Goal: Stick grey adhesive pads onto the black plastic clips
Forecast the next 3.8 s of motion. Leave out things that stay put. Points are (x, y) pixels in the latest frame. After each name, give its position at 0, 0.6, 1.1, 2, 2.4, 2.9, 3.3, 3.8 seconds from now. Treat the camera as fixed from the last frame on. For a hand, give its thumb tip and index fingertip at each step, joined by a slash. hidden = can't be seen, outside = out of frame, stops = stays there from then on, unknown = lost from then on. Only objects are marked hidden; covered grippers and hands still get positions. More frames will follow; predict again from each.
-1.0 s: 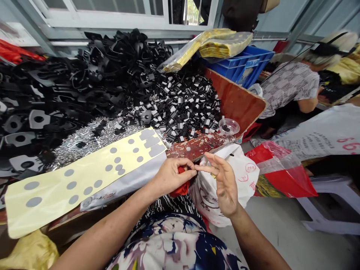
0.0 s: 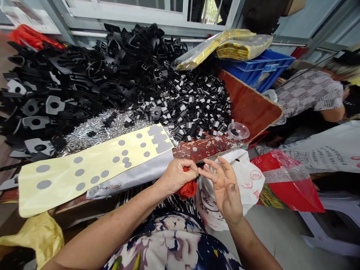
red cloth: (188, 186) (185, 174) (183, 178) (179, 186) (179, 185) (181, 185) (181, 176) (194, 170)
left hand: (198, 174)/(197, 177) (197, 176)/(194, 174) (190, 174)/(188, 177) (190, 178)/(189, 181) (190, 174)/(188, 177) (194, 170)/(192, 173) (187, 155)/(187, 162) (197, 162)/(190, 160)
right hand: (231, 184)/(219, 159) (228, 182)/(214, 159) (191, 198)/(196, 166) (208, 177)/(205, 159) (211, 174)/(202, 160) (200, 185)/(202, 164) (191, 185)/(192, 169) (192, 192)/(202, 163)

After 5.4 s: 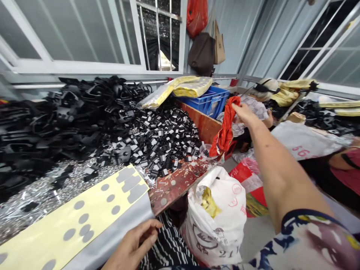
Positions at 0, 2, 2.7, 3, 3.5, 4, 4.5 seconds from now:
red cloth: (226, 127) (217, 140) stops
yellow backing sheet with grey pads: (76, 221) (47, 248) (1, 262) (2, 248) stops
black plastic clip: (125, 154) (125, 154) (120, 155) (111, 163) (122, 173) (129, 171) (121, 172)
grey adhesive pad: (137, 193) (137, 193) (137, 193) (137, 193) (137, 193) (137, 193) (136, 183)
left hand: (159, 234)/(163, 231) (89, 246)/(94, 232) (65, 251)/(70, 246) (103, 185)/(93, 174) (123, 170)/(120, 165) (132, 168)/(129, 162) (111, 164)/(123, 163)
right hand: (229, 101)/(233, 105) (147, 269)/(153, 268) (126, 149)/(122, 147) (120, 158)/(120, 156) (134, 179)/(133, 176) (136, 201)/(133, 200) (145, 174)/(145, 177)

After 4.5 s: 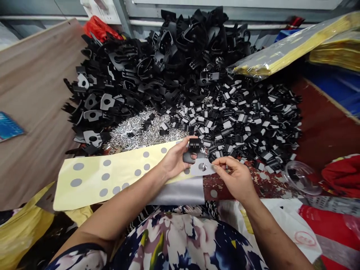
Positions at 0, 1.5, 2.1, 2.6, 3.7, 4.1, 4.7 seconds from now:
black plastic clip: (193, 149) (193, 157) hidden hidden hidden hidden hidden
black plastic clip: (209, 77) (209, 77) (209, 77) (200, 92) (176, 139) (182, 156) (179, 157)
left hand: (190, 139)/(196, 139) (201, 164)/(194, 150) unknown
right hand: (214, 164)/(212, 167) (203, 164)/(202, 166) (203, 126)/(200, 127) (202, 99)/(204, 91) (187, 181)/(187, 182) (200, 156)/(199, 159) (196, 158)/(195, 159)

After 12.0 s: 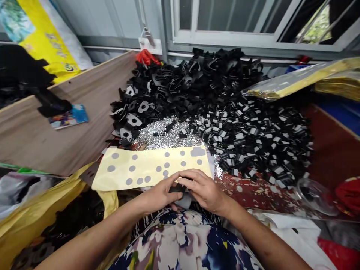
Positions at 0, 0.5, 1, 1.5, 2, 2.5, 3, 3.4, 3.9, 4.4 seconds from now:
black plastic clip: (179, 187) (199, 168) (197, 172) (184, 152) (189, 152) (190, 153) (189, 153) (186, 155) (183, 156) (181, 156)
grey adhesive pad: (197, 151) (197, 151) (197, 151) (200, 160) (192, 159) (193, 160) (191, 164) stops
left hand: (185, 195)/(189, 174) (203, 174)/(207, 164) (198, 174)/(205, 167) (184, 144)/(185, 141) (184, 140)/(191, 141) (184, 140)/(192, 142) (194, 153)/(190, 143) (190, 155)/(184, 148) (187, 151)/(182, 146) (190, 155)/(183, 148)
right hand: (193, 186)/(181, 174) (205, 153)/(202, 153) (202, 155)/(195, 153) (206, 151)/(209, 146) (198, 154)/(198, 151) (198, 154)/(200, 151) (197, 155)/(196, 154) (194, 159)/(190, 147) (195, 158)/(199, 142) (191, 157)/(195, 162)

